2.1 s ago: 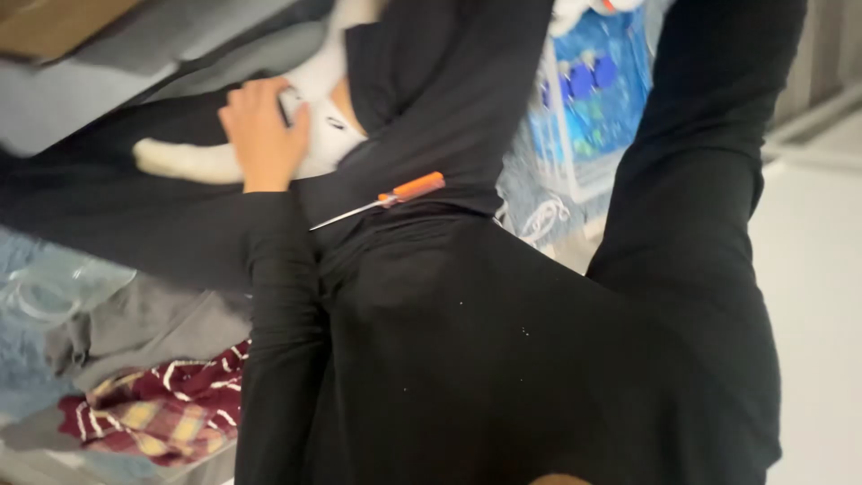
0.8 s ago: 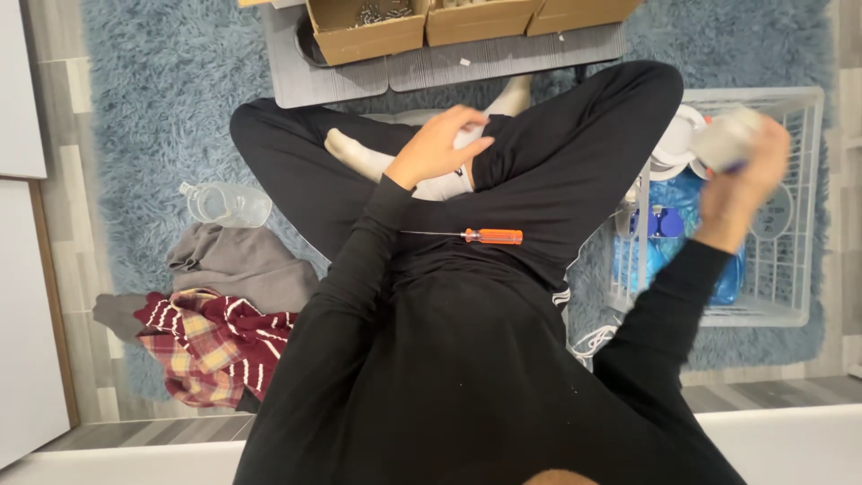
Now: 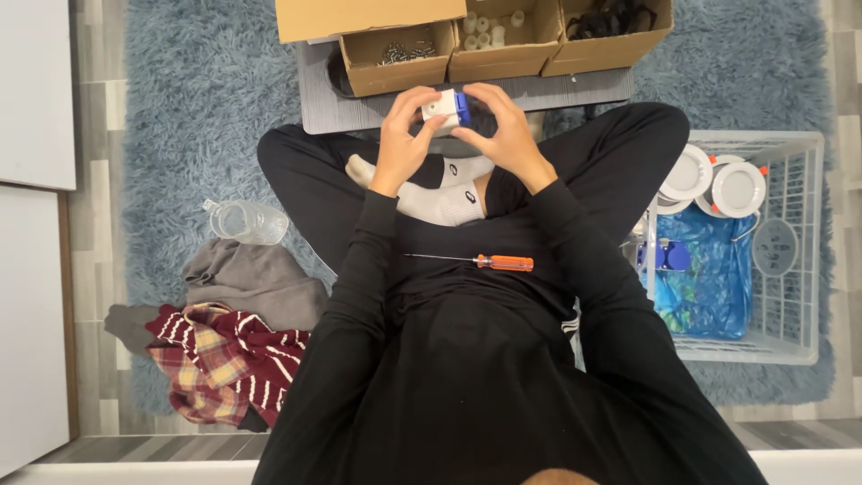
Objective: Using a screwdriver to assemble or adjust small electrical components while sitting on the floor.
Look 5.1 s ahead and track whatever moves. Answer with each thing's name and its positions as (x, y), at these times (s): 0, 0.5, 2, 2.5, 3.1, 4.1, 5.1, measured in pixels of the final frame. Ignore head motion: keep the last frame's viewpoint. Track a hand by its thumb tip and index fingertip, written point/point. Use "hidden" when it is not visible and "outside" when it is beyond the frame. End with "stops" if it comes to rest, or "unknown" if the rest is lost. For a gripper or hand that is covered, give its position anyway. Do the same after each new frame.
left hand: (442, 119)/(440, 97) (434, 101)/(439, 83) (453, 95)/(432, 80) (442, 94)/(439, 83) (441, 93)/(442, 77) (461, 85)/(455, 76) (461, 106)/(457, 88)
right hand: (455, 132)/(464, 89) (480, 130)/(487, 98) (439, 119)/(443, 77) (440, 120)/(446, 76) (438, 117)/(447, 70) (442, 124)/(448, 84) (487, 187)/(491, 168)

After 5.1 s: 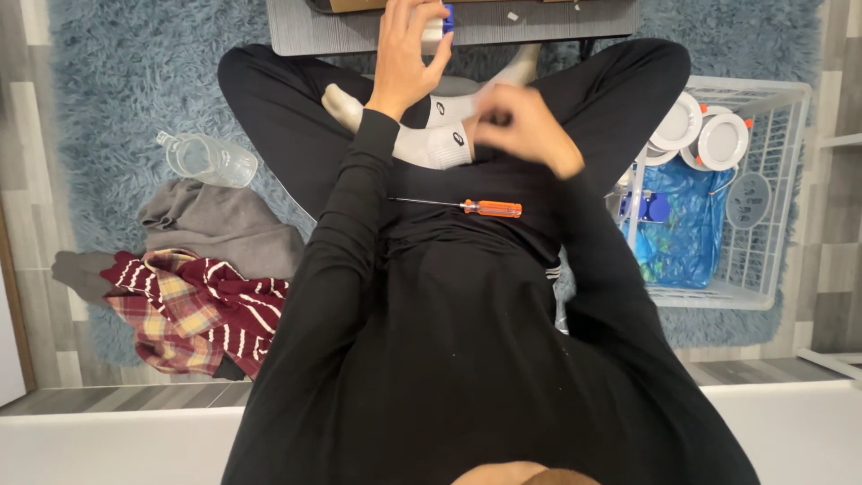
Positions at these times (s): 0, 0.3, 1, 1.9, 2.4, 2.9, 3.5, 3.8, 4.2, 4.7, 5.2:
orange-handled screwdriver: (466, 206) (467, 207) (543, 101) (535, 59) (534, 59) (535, 52) stops
left hand: (449, 39)/(447, 16) (446, 36)/(445, 13) (447, 45)/(446, 16) (444, 49)/(445, 15) (442, 47)/(434, 2) (439, 46)/(442, 1) stops
right hand: (475, 136)/(481, 114) (493, 198)/(492, 190) (582, 101)/(580, 93) (580, 49)/(573, 56) (582, 44)/(567, 48) (580, 42)/(566, 41) (582, 32)/(568, 36) (574, 48)/(577, 34) (578, 39)/(578, 33) (579, 37)/(577, 37) (583, 34)/(576, 33)

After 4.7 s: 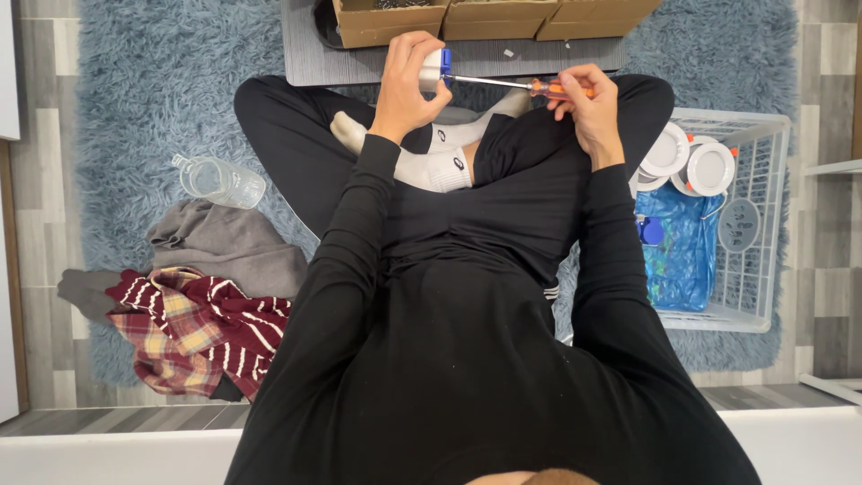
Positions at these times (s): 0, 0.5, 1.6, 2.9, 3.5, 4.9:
left hand: (440, 83)/(442, 45) (442, 83)/(442, 46) (441, 82)/(440, 47) (456, 65)/(453, 58) (430, 27)/(409, 39) (449, 83)/(439, 70)
right hand: (564, 76)/(562, 76) (568, 73)/(561, 72) (564, 74)/(562, 72) (585, 73)/(578, 73) (583, 77)/(582, 71) (575, 77)/(573, 72)

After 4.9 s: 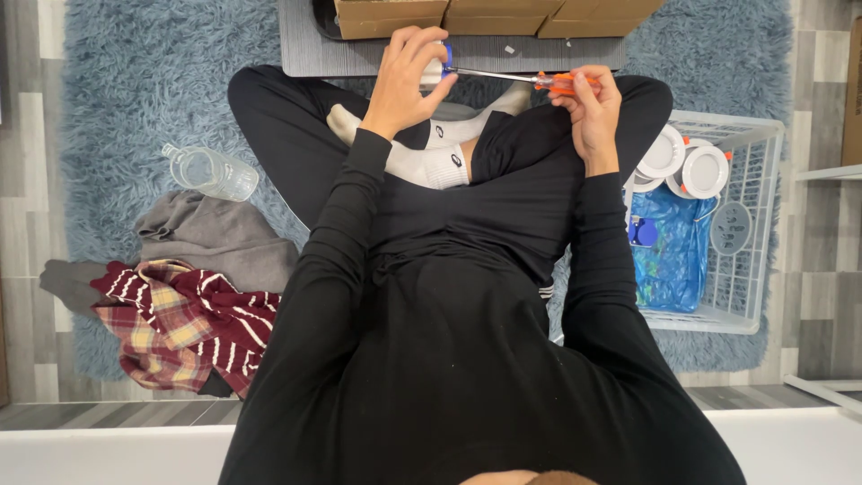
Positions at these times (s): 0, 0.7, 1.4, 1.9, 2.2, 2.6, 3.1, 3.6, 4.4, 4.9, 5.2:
right hand: (580, 76)/(578, 71) (567, 79)/(570, 75) (565, 85)/(566, 74) (562, 88)/(564, 75) (571, 74)/(556, 82) (562, 82)/(557, 78) (563, 82)/(555, 75) (563, 83)/(558, 75) (566, 82)/(566, 72) (567, 78)/(561, 74) (563, 89)/(565, 72)

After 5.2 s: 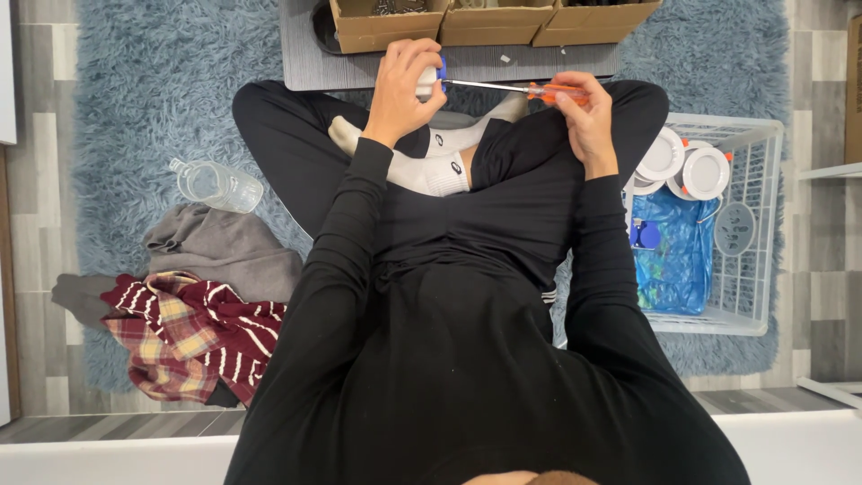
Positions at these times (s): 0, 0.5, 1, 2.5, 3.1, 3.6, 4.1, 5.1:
orange-handled screwdriver: (527, 90) (527, 90) (528, 91) (544, 74) (537, 80) (533, 86) (532, 87) (526, 89)
left hand: (438, 85)/(439, 68) (438, 86)/(439, 70) (439, 86)/(437, 69) (442, 78)/(434, 45) (441, 88)/(441, 45) (438, 97)/(442, 68) stops
right hand: (559, 94)/(559, 76) (558, 97)/(565, 79) (565, 90)/(566, 83) (579, 89)/(581, 74) (584, 82)/(580, 77) (581, 83)/(576, 79) (578, 84)/(574, 79) (570, 81)/(567, 76)

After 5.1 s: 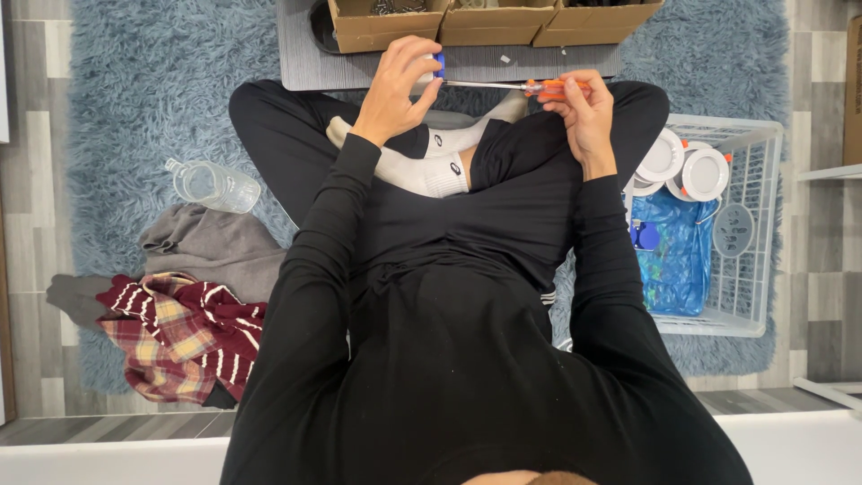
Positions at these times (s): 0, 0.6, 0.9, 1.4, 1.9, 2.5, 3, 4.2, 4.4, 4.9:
left hand: (439, 80)/(439, 68) (437, 81)/(438, 70) (435, 80)/(440, 71) (436, 83)/(442, 73) (434, 86)/(438, 74) (434, 87)/(438, 75) (440, 82)/(440, 70) (400, 11)/(386, 20) (414, 42)/(404, 45) (434, 85)/(429, 38)
right hand: (569, 80)/(566, 75) (571, 81)/(568, 76) (572, 81)/(568, 76) (562, 79)/(560, 80) (557, 80)/(549, 79) (556, 85)/(551, 87) (568, 85)/(562, 87) (581, 83)/(575, 82) (583, 81)/(575, 78) (589, 79)/(582, 76)

